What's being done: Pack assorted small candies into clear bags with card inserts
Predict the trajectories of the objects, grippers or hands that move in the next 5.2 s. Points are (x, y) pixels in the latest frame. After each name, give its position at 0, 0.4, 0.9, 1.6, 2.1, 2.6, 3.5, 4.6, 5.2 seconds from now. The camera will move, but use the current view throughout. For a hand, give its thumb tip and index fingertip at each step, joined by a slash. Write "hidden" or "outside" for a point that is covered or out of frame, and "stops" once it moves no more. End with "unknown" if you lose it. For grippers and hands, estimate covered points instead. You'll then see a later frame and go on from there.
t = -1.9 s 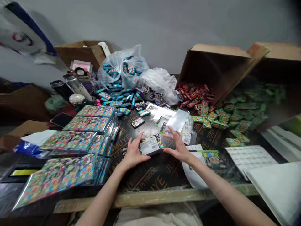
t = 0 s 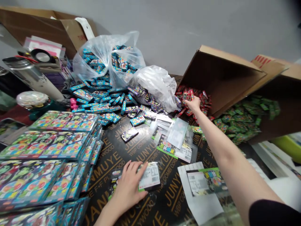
clear candy bag with card insert: (140, 177) (141, 185) (144, 199) (147, 198) (160, 203) (151, 196) (148, 200) outside outside
handful of red candy packets: (188, 96) (169, 121) (146, 148) (152, 146) stops
red candy packet: hidden hidden (157, 156) (177, 179) hidden hidden hidden hidden hidden
green candy packet: hidden hidden hidden hidden hidden (220, 139) (178, 178) (187, 211) outside
left hand: (142, 191)/(149, 165) (148, 203)/(151, 171) (146, 168)/(137, 150) (153, 205)/(153, 171) (158, 201)/(154, 167) (157, 200)/(155, 172) (155, 213)/(154, 174) outside/(149, 173) outside/(157, 185)
right hand: (184, 101)/(187, 100) (172, 127)/(173, 122) (155, 166)/(155, 144) (175, 194)/(177, 167) (183, 197)/(179, 173) (218, 141)/(219, 137) (179, 196)/(179, 173) outside/(187, 189) outside/(187, 206)

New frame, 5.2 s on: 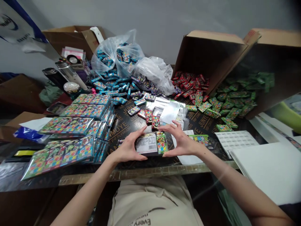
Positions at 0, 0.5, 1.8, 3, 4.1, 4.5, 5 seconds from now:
clear candy bag with card insert: (146, 144) (156, 148) (165, 147) (157, 150) (150, 133) (153, 149) (153, 151)
left hand: (146, 158)/(146, 127) (147, 133)/(152, 133) (158, 134)/(162, 135) (156, 135)/(153, 137) (153, 138)/(159, 126) (152, 137)/(151, 131) (155, 137)/(157, 136)
right hand: (167, 157)/(160, 130) (160, 126)/(164, 119) (188, 125)/(186, 123) (156, 130)/(161, 131) (177, 132)/(174, 132) (163, 129)/(164, 119) (167, 136)/(162, 129)

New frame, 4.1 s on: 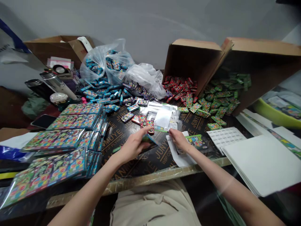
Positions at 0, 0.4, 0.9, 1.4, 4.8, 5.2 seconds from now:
clear candy bag with card insert: (143, 139) (148, 154) (149, 156) (149, 156) (132, 126) (132, 126)
printed candy display box: (263, 163) (263, 163) (263, 163) (263, 163) (164, 163) (154, 174)
left hand: (148, 144)/(153, 131) (146, 143)/(146, 137) (149, 143)/(152, 141) (145, 145)/(146, 145) (132, 73)/(150, 79) (100, 172)/(128, 147)
right hand: (171, 134)/(169, 135) (157, 134)/(157, 124) (161, 141)/(156, 134) (145, 139)/(151, 139) (187, 117)/(182, 118) (170, 152)/(169, 154)

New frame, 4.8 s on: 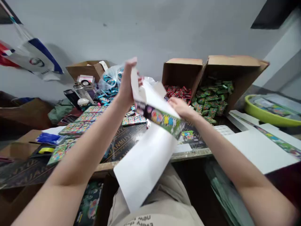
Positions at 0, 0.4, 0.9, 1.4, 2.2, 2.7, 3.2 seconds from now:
printed candy display box: (153, 135) (148, 149) (147, 149) (143, 153) (146, 159) (149, 155) (157, 135)
left hand: (130, 70)/(141, 76) (110, 133)/(128, 126) (133, 145)/(126, 136) (132, 150)/(120, 137) (138, 151)/(131, 144) (143, 157)/(145, 148) (141, 144)/(147, 130)
right hand: (169, 103)/(167, 105) (162, 137)/(162, 140) (158, 136)/(156, 136) (147, 136)/(151, 117) (150, 147)/(143, 134) (155, 143)/(149, 129) (194, 103)/(177, 98)

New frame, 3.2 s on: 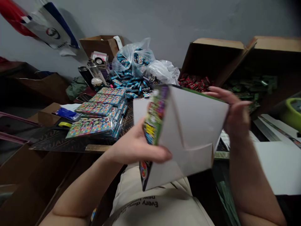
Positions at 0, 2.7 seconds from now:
printed candy display box: (183, 135) (161, 129)
stack of bagged candy packs: (92, 127) (105, 133)
left hand: (165, 144)/(171, 126) (97, 131)/(103, 129)
right hand: (243, 100)/(211, 90) (117, 131)/(128, 121)

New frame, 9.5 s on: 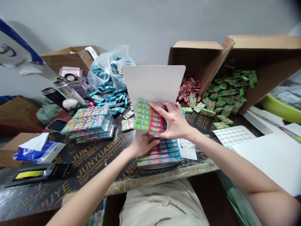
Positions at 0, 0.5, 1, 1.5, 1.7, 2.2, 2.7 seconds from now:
printed candy display box: (158, 143) (158, 143) (158, 143) (158, 143) (152, 140) (153, 160) (155, 147)
stack of bagged candy packs: (155, 117) (153, 132) (154, 134) (155, 136) (150, 132) hidden hidden
left hand: (158, 145)/(157, 137) (146, 143)/(146, 117) (149, 141)/(148, 124) (127, 143)/(134, 134) (129, 141)/(133, 133) (140, 148)/(145, 142) (146, 164)/(142, 143)
right hand: (157, 133)/(153, 104) (157, 141)/(146, 121) (157, 138)/(153, 122) (177, 130)/(177, 121) (168, 126)/(167, 120) (188, 145)/(182, 156) (177, 154)/(181, 157)

